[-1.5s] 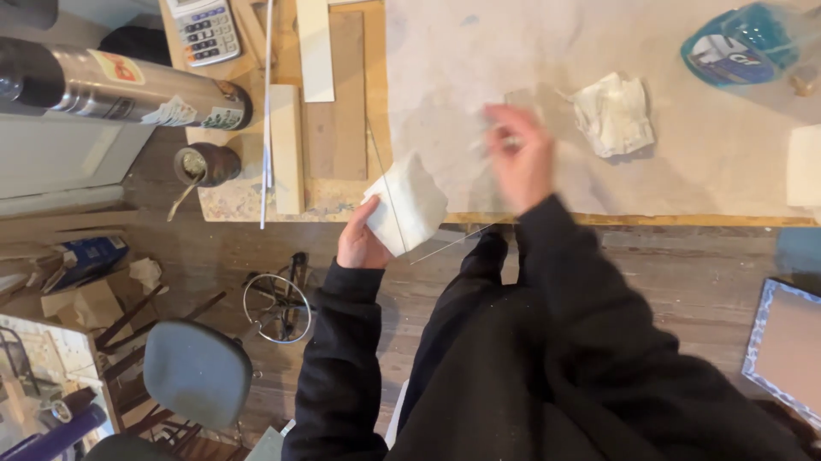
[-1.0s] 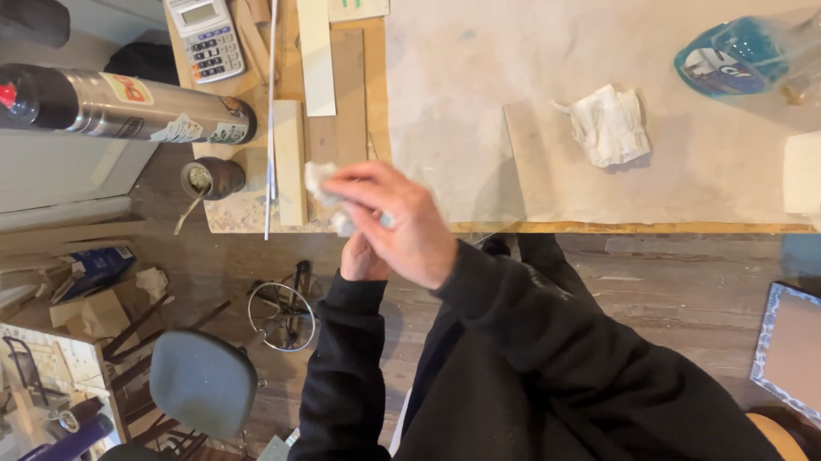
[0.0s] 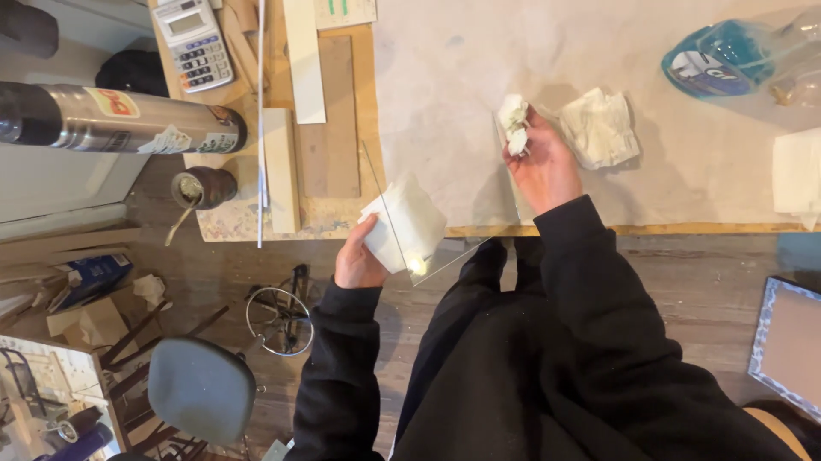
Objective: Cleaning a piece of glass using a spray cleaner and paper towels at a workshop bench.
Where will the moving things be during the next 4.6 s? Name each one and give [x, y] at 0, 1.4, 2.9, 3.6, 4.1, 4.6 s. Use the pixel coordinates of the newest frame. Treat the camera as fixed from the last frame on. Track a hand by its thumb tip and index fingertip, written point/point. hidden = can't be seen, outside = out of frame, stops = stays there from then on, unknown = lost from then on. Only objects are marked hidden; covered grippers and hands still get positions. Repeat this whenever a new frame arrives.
small paper towel wad: [514, 123] [493, 130] hidden [373, 294] [506, 195] [507, 159]
right hand: [530, 126]/[524, 102] [490, 138]/[483, 123] [413, 247]/[406, 240] [396, 308]/[386, 299] [503, 199]/[499, 189] [506, 168]/[506, 157]

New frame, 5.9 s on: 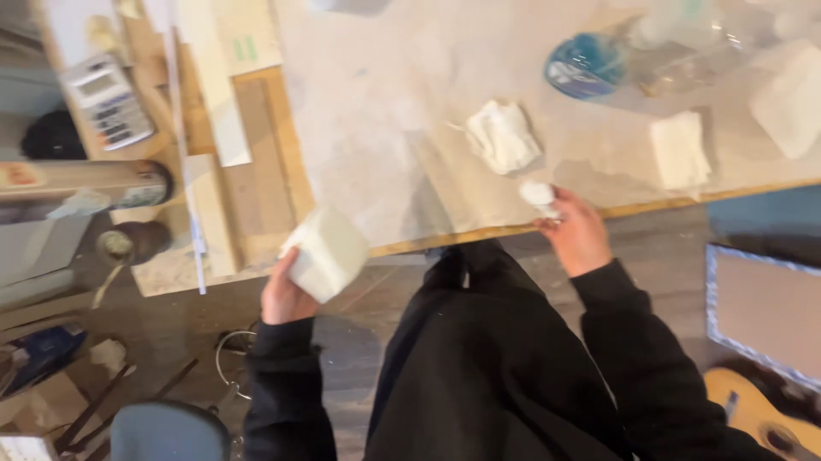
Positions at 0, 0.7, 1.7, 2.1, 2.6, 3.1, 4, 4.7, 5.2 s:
clear glass pane: [375, 213] [371, 221] [371, 215] [361, 218] [361, 224] [356, 218] [365, 213] [361, 211] [369, 227]
small paper towel wad: [539, 199] [582, 195] stops
large crumpled paper towel: [503, 137] [498, 138] [298, 201] [393, 154] [350, 193] [318, 242] [404, 212] [302, 332] [505, 183]
right hand: [554, 202]/[554, 190] [492, 165]/[507, 134] [327, 209]/[313, 192] [406, 162]/[399, 143] [371, 195]/[358, 182] [346, 245]/[321, 239] [420, 232]/[408, 222] [336, 336]/[317, 333] [502, 190]/[506, 177]

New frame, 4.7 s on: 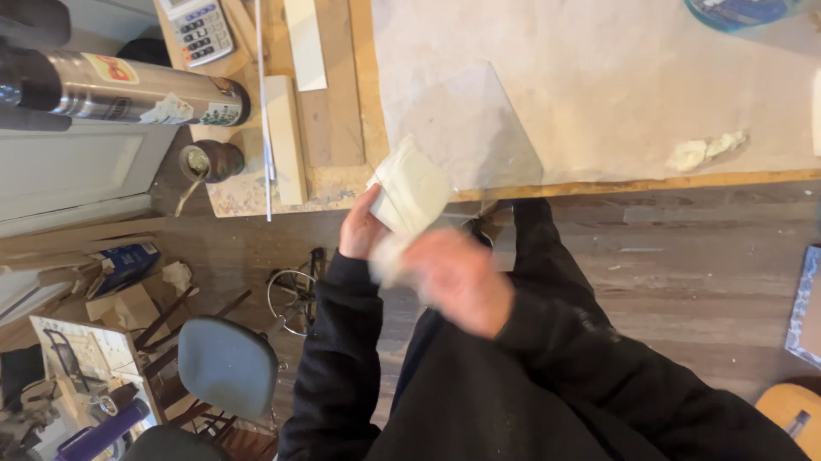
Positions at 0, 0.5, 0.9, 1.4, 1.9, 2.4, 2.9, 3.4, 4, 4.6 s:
clear glass pane: [449, 151] [455, 169] [454, 167] [451, 160] [448, 162] [447, 164] [451, 163] [448, 165] [453, 161] [446, 165]
square folded paper towel: [409, 187] [411, 199] [403, 200] [408, 202] [413, 200] [409, 201] [403, 213] [410, 203] [415, 202] [407, 203]
large crumpled paper towel: [390, 260] [619, 136] [628, 115] stops
narrow folded paper towel: [816, 113] [816, 113] outside [499, 80] [499, 80] [494, 85] [355, 132] [470, 87] [493, 80] [488, 93]
left hand: [372, 188]/[393, 180] [378, 188]/[401, 178] [367, 191]/[388, 179] [374, 204]/[391, 191] [402, 223]/[394, 191] [404, 219]/[388, 193] [405, 216]/[392, 191] [402, 217]/[391, 191] [403, 217]/[389, 191] [399, 222]/[384, 194]
right hand: [418, 272]/[400, 265] [610, 145]/[615, 132] [813, 127]/outside [501, 94]/[502, 74] [501, 97]/[503, 81] [502, 107]/[500, 95] [385, 151]/[363, 141] [482, 110]/[477, 93] [503, 107]/[499, 87] [500, 116]/[498, 103]

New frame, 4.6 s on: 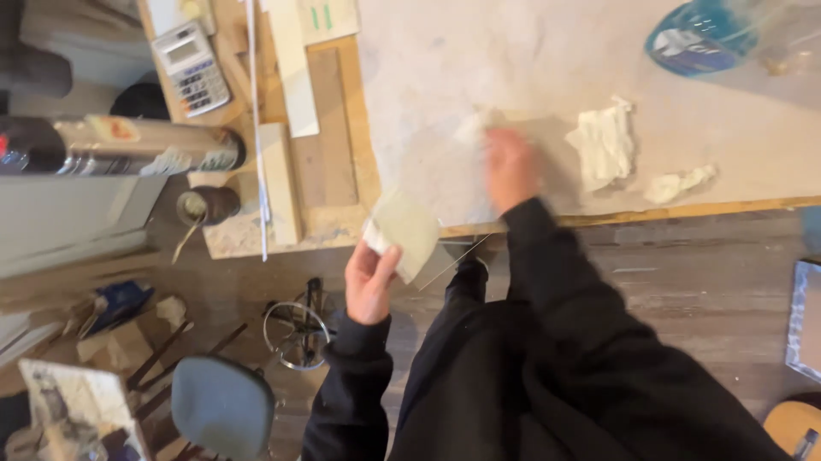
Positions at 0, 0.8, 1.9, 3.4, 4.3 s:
narrow folded paper towel: [476, 127] [555, 220] [523, 179] [517, 155] [486, 135]
left hand: [396, 251]/[380, 223] [377, 243]/[379, 224] [373, 233]/[392, 213] [373, 227]/[387, 209] [374, 226]/[390, 218]
right hand: [489, 147]/[486, 135] [562, 230]/[560, 218] [534, 187]/[529, 171] [525, 175]/[522, 156] [498, 150]/[494, 130]

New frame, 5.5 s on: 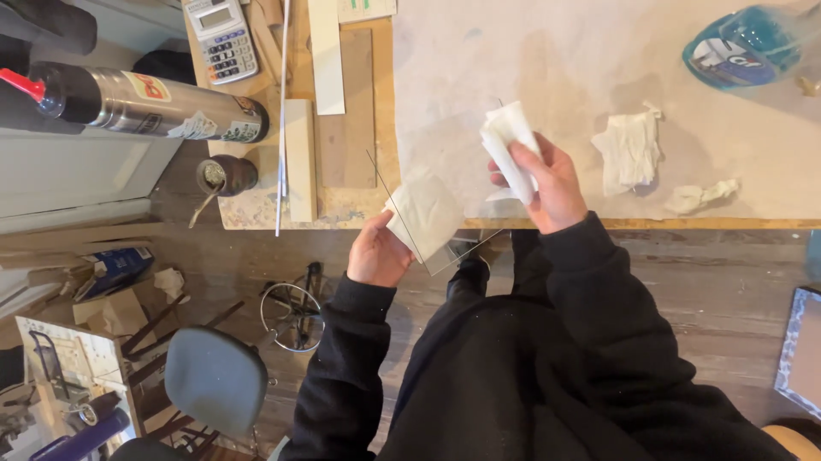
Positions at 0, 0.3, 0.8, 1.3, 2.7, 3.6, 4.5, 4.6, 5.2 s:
narrow folded paper towel: [511, 146] [515, 137] [508, 129] [445, 139] [438, 243] [462, 241] [485, 223] [442, 234] [442, 231]
left hand: [387, 213]/[407, 202] [387, 213]/[405, 201] [387, 213]/[408, 201] [393, 212]/[413, 199] [342, 195]/[410, 182] [338, 198]/[407, 186] [342, 197]/[407, 183] [345, 194]/[409, 181] [349, 192]/[414, 178]
right hand: [514, 142]/[509, 138] [514, 136]/[531, 119] [514, 138]/[514, 129] [458, 145]/[448, 134] [439, 241]/[431, 257] [459, 238]/[452, 249] [494, 214]/[486, 220] [456, 236]/[448, 234] [446, 234]/[439, 227]

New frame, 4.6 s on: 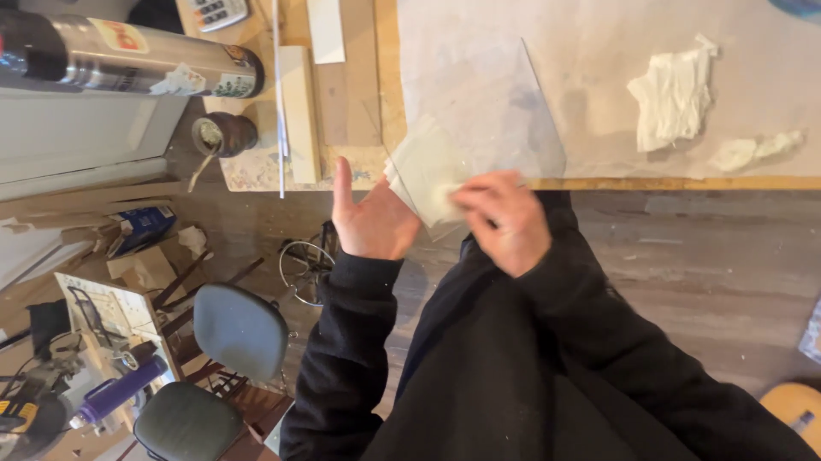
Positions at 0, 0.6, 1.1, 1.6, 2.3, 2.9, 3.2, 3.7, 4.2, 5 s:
narrow folded paper towel: [448, 201] [448, 198] [479, 181] [560, 153] [479, 142] [479, 177] [483, 185] [485, 203] [426, 207] [522, 47]
right hand: [463, 203]/[454, 200] [453, 201]/[445, 194] [487, 176]/[484, 175] [567, 143]/[579, 124] [491, 165]/[481, 154] [488, 182]/[473, 184] [489, 192]/[476, 193] [497, 199]/[477, 204] [446, 221]/[433, 209] [531, 65]/[529, 47]

